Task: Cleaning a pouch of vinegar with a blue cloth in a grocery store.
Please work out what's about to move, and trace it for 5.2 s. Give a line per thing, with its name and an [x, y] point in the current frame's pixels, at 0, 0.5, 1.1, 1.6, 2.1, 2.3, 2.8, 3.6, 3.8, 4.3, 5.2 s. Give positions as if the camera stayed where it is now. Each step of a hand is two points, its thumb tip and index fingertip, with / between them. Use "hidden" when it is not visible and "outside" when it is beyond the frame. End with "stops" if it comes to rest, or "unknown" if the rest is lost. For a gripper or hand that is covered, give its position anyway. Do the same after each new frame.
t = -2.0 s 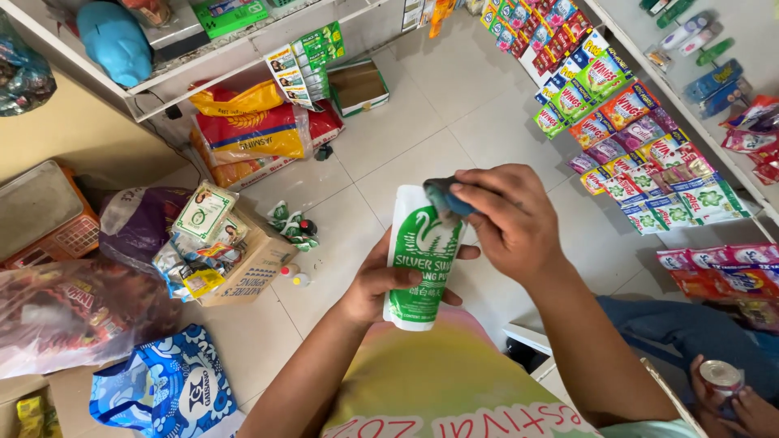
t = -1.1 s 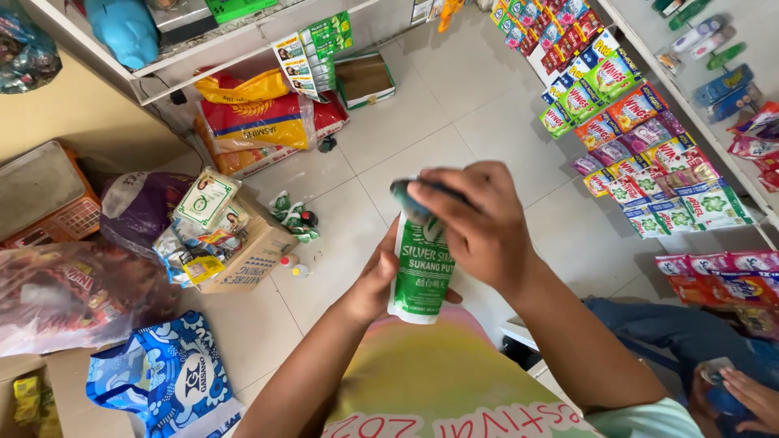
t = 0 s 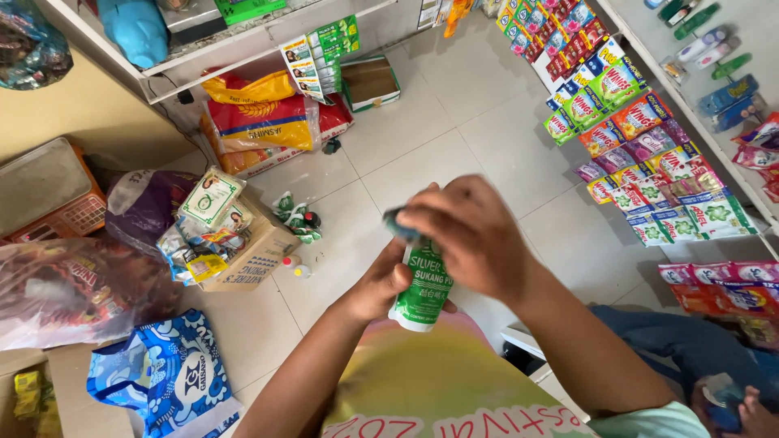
green and white vinegar pouch: [428, 268] [436, 263] [436, 247] [412, 232] [390, 217] [414, 233] [381, 203] [412, 225] [427, 229] [436, 233] [442, 260]
blue and dark grey cloth: [403, 224] [457, 189] [426, 242] [430, 248] [446, 254] [457, 200] [446, 246] [438, 263] [410, 286] [412, 284] [448, 231]
left hand: [395, 273]/[433, 213] [383, 266]/[437, 189] [382, 243]/[436, 191] [393, 230]/[428, 192] [363, 207]/[400, 160] [390, 228]/[429, 201] [360, 197]/[390, 147] [379, 198]/[431, 185] [391, 202]/[455, 202] [394, 210]/[463, 208] [411, 224]/[461, 229]
right hand: [434, 224]/[412, 206] [483, 190]/[466, 164] [452, 246]/[437, 223] [453, 261]/[432, 239] [444, 275]/[445, 235] [451, 217]/[457, 179] [443, 259]/[445, 225] [460, 268]/[435, 256] [437, 288]/[410, 278] [442, 288]/[412, 275] [463, 245]/[452, 219]

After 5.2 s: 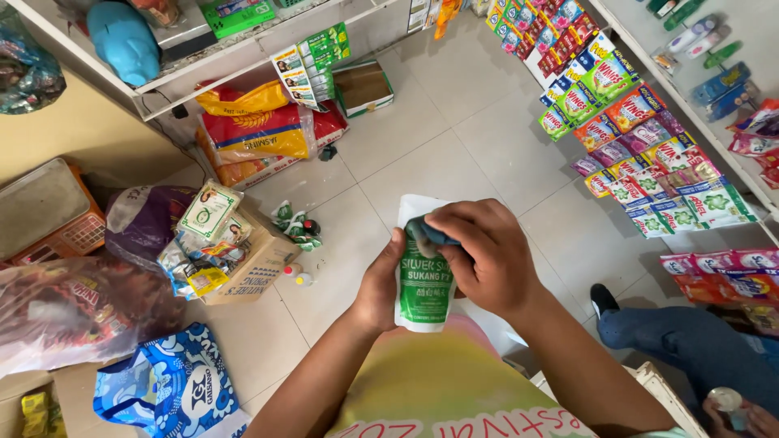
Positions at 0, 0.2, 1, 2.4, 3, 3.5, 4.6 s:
green and white vinegar pouch: [426, 264] [411, 248] [430, 255] [432, 254] [431, 245] [437, 252] [406, 236]
blue and dark grey cloth: [427, 235] [412, 257] [438, 240] [446, 237] [428, 264] [433, 246] [402, 303]
left hand: [392, 230]/[444, 232] [377, 219]/[422, 223] [399, 224]/[437, 218] [397, 219]/[438, 197] [390, 215]/[431, 197] [401, 218]/[444, 201] [358, 205]/[422, 194]
right hand: [443, 248]/[429, 223] [427, 268]/[417, 241] [450, 251]/[444, 225] [455, 245]/[453, 215] [447, 277]/[429, 252] [447, 260]/[439, 231] [421, 316]/[403, 294]

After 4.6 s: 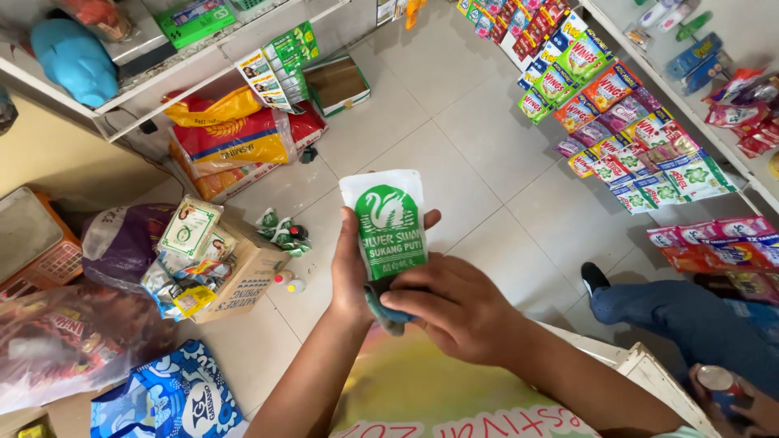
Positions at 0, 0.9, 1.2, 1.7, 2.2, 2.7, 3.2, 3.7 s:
green and white vinegar pouch: [389, 237] [379, 239] [399, 243] [394, 238] [388, 241] [403, 246] [398, 247] [445, 210]
blue and dark grey cloth: [388, 307] [372, 314] [385, 290] [377, 290] [384, 312] [390, 282] [398, 250] [457, 203]
left hand: [337, 210]/[402, 193] [329, 210]/[384, 193] [342, 217]/[407, 213] [324, 213]/[401, 203] [348, 211]/[402, 204] [360, 219]/[412, 222] [360, 233]/[406, 218] [447, 199]/[446, 174]
right hand: [408, 317]/[387, 299] [401, 320]/[368, 309] [403, 286]/[376, 281] [407, 288]/[380, 279] [390, 374]/[377, 337] [404, 307]/[382, 299] [399, 292]/[389, 243] [485, 205]/[481, 179]

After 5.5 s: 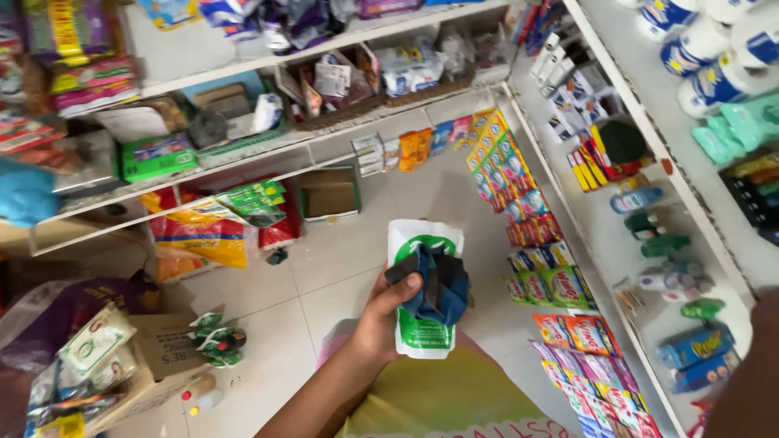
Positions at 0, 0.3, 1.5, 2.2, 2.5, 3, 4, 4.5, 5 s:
green and white vinegar pouch: [425, 290] [444, 284] [448, 280] [421, 266] [381, 280] [233, 307] outside outside outside
blue and dark grey cloth: [431, 283] [452, 279] [456, 276] [430, 258] [390, 272] [231, 314] outside outside outside
left hand: [416, 281]/[442, 256] [437, 275]/[460, 249] [446, 272]/[463, 247] [413, 259]/[418, 212] [367, 274]/[382, 233] [186, 308]/[233, 254] outside outside outside

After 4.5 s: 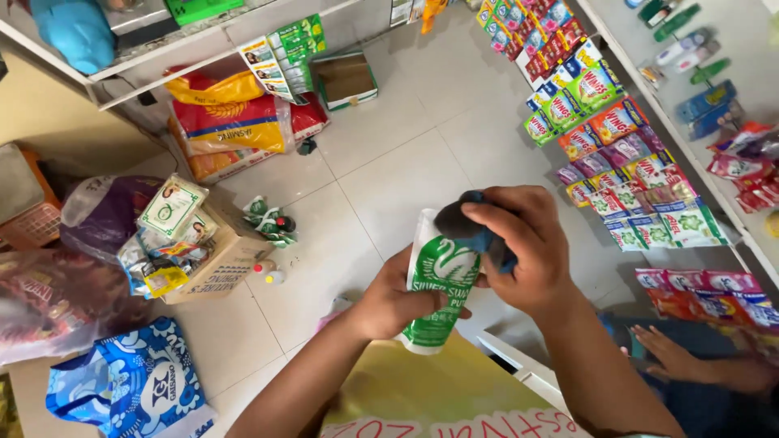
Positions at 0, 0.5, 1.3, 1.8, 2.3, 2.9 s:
green and white vinegar pouch: [438, 281] [409, 288] [364, 271] [340, 246] [341, 223] [387, 136]
blue and dark grey cloth: [473, 226] [440, 240] [439, 257] [389, 270] [402, 252] [444, 152]
left hand: [443, 302]/[466, 250] [410, 310]/[435, 256] [354, 277]/[390, 219] [306, 221]/[355, 191] [314, 202]/[345, 162] [373, 118]/[378, 102]
right hand: [477, 246]/[465, 214] [441, 255]/[433, 227] [430, 262]/[443, 230] [384, 282]/[381, 256] [386, 262]/[403, 229] [415, 172]/[432, 124]

